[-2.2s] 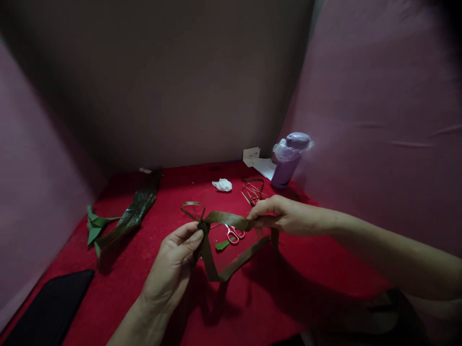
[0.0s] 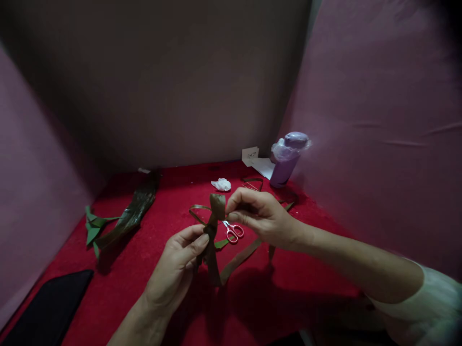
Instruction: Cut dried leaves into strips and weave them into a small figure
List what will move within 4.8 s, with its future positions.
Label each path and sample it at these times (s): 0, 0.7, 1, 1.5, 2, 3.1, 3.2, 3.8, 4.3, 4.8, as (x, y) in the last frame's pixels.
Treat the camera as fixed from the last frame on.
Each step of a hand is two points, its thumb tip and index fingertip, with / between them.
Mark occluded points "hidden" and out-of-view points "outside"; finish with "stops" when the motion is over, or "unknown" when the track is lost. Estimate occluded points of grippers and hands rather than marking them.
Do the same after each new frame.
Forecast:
left hand: (211, 237)/(211, 231) (214, 239)/(216, 231) (215, 239)/(216, 228) (213, 237)/(215, 229) (208, 234)/(207, 225) (215, 240)/(219, 234) (214, 240)/(218, 232) (210, 234)/(211, 226) (207, 231)/(205, 222) (207, 233)/(205, 224)
right hand: (230, 215)/(230, 215) (224, 209)/(228, 209) (226, 206)/(232, 209) (225, 211)/(229, 204) (243, 212)/(242, 210) (238, 215)/(226, 214) (239, 219)/(225, 215) (239, 217)/(239, 218) (254, 222)/(258, 230) (246, 181)/(228, 214)

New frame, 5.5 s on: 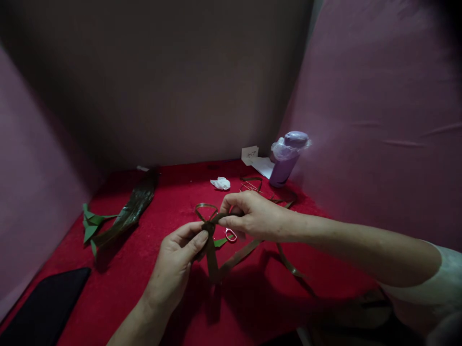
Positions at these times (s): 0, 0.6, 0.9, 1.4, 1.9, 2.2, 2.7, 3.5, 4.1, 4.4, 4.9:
woven leaf strip figure: (209, 229) (210, 231) (208, 231) (201, 226) (197, 224) (198, 224) (194, 222) (198, 224) (201, 225) (207, 228) (209, 228)
left hand: (210, 233)/(210, 225) (212, 232)/(213, 227) (212, 231)/(212, 230) (204, 226)/(207, 223) (201, 224)/(204, 223) (203, 226)/(205, 225) (201, 224)/(201, 220) (205, 226)/(205, 222) (206, 227)/(206, 230) (211, 231)/(210, 235) (211, 230)/(210, 237)
right hand: (220, 221)/(221, 222) (212, 227)/(217, 226) (212, 229)/(215, 228) (208, 225)/(206, 223) (232, 213)/(232, 214) (238, 208)/(236, 206) (253, 203)/(245, 200) (223, 216)/(223, 213) (223, 231)/(203, 214) (220, 213)/(226, 213) (221, 203)/(225, 203)

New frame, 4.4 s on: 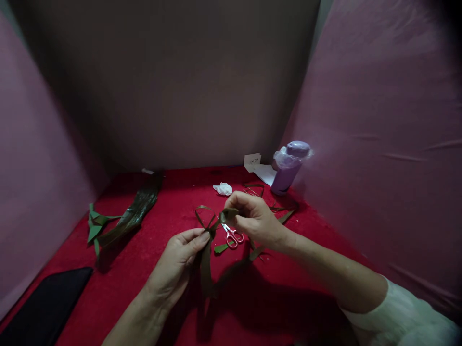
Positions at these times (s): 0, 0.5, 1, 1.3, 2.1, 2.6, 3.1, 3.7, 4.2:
woven leaf strip figure: (211, 233) (212, 233) (201, 227) (203, 227) (213, 231) (214, 231) (215, 233) (212, 233) (210, 234)
left hand: (214, 236)/(213, 240) (214, 235)/(213, 241) (205, 230)/(203, 228) (205, 231)/(205, 229) (215, 236)/(215, 241) (216, 236)/(216, 240) (216, 237)/(218, 242) (212, 236)/(212, 243) (212, 236)/(213, 242)
right hand: (223, 219)/(229, 218) (225, 209)/(229, 209) (241, 211)/(237, 226) (242, 221)/(242, 228) (219, 214)/(219, 215) (221, 208)/(224, 200) (226, 214)/(227, 189) (225, 217)/(217, 195) (226, 208)/(225, 209)

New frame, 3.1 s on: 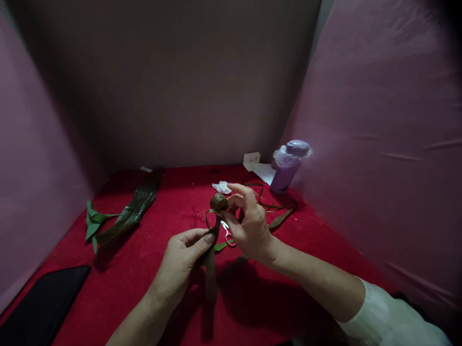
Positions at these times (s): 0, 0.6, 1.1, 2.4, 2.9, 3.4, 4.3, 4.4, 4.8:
left hand: (216, 235)/(218, 239) (212, 234)/(212, 241) (212, 234)/(213, 240) (216, 241)/(219, 246) (214, 238)/(213, 248) (215, 239)/(214, 249) (210, 231)/(210, 237) (210, 231)/(211, 238) (210, 234)/(210, 242)
right hand: (226, 212)/(227, 186) (225, 215)/(217, 193) (226, 206)/(225, 207) (235, 210)/(235, 215) (232, 219)/(225, 219) (220, 224)/(221, 221) (220, 213)/(211, 193) (221, 208)/(213, 191) (218, 212)/(218, 200)

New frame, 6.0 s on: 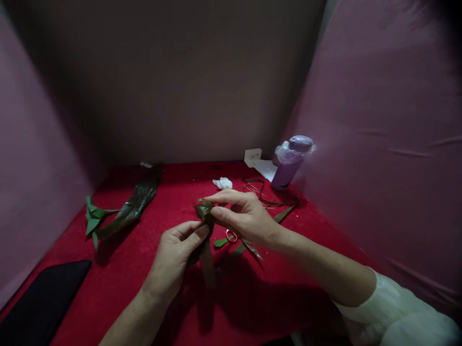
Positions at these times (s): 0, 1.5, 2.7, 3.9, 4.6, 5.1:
woven leaf strip figure: (207, 222) (210, 222) (209, 223) (203, 226) (195, 220) (198, 220)
left hand: (208, 227)/(212, 229) (210, 229)/(210, 238) (210, 229)/(211, 239) (209, 228)/(210, 227) (197, 219)/(198, 221) (201, 220)/(202, 223)
right hand: (212, 210)/(203, 201) (222, 207)/(213, 209) (213, 207)/(206, 205) (204, 217)/(209, 208) (211, 226)/(212, 224) (210, 217)/(215, 231)

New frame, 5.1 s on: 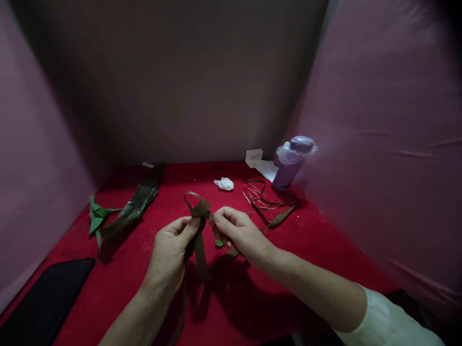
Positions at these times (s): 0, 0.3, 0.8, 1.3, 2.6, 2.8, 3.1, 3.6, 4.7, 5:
woven leaf strip figure: (200, 219) (198, 219) (201, 220) (204, 222) (202, 221) (197, 220) (192, 220) (205, 224) (208, 226) (210, 226)
left hand: (203, 219)/(203, 221) (202, 217)/(202, 220) (204, 221)/(203, 221) (205, 222)/(208, 224) (206, 219)/(205, 225) (203, 220)/(199, 223) (198, 217)/(195, 219) (210, 222)/(209, 220) (210, 225)/(205, 217) (211, 227)/(206, 215)
right hand: (212, 216)/(217, 229) (208, 232)/(218, 237) (208, 240)/(216, 243) (219, 221)/(215, 213) (212, 228)/(216, 237) (211, 236)/(216, 244) (211, 249)/(217, 256) (215, 231)/(217, 246) (213, 238)/(214, 253) (217, 228)/(216, 247)

